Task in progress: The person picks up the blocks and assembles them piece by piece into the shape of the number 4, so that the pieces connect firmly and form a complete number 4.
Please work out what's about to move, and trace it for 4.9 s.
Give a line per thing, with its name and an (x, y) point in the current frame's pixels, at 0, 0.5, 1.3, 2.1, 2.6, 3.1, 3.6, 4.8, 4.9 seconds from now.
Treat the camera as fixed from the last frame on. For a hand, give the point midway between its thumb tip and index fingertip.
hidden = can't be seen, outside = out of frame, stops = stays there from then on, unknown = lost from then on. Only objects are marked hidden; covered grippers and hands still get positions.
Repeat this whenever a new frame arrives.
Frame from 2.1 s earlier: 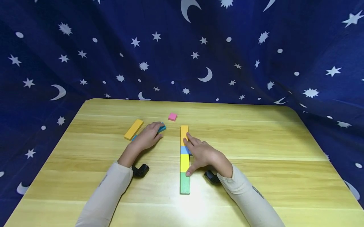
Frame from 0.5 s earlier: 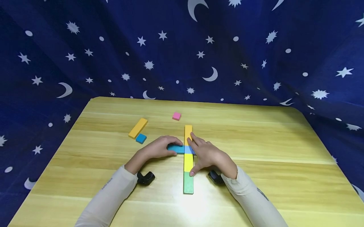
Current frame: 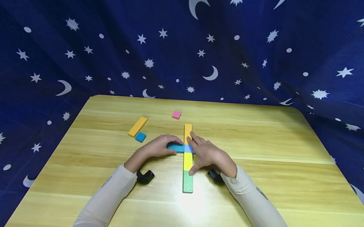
small pink square block: (176, 115) (176, 115) (176, 115) (176, 115) (177, 116) (168, 129) (162, 144) (162, 147) (162, 147)
left hand: (183, 150) (184, 150) (182, 150) (179, 129) (184, 119) (170, 129) (166, 143) (166, 149) (166, 148)

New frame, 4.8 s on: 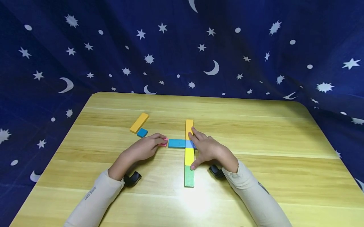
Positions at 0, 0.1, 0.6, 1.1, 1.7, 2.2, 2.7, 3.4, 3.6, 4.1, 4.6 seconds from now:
long orange block: (139, 122) (139, 122) (139, 122) (139, 122) (139, 122) (140, 122) (143, 121) (156, 119) (159, 121) (163, 123) (167, 125)
left hand: (168, 144) (168, 144) (168, 144) (170, 146) (169, 145) (150, 131) (141, 133) (157, 132) (162, 135) (168, 139) (170, 141)

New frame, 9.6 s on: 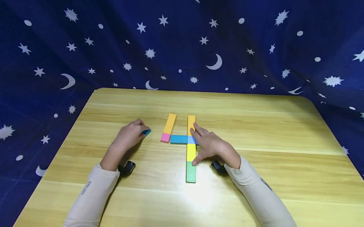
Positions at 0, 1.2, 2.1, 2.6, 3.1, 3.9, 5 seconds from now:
small teal square block: (146, 132) (168, 108) (171, 108) (171, 108) (174, 109) (175, 110) hidden
left hand: (150, 133) (170, 110) (175, 114) (176, 114) (177, 115) (178, 116) unknown

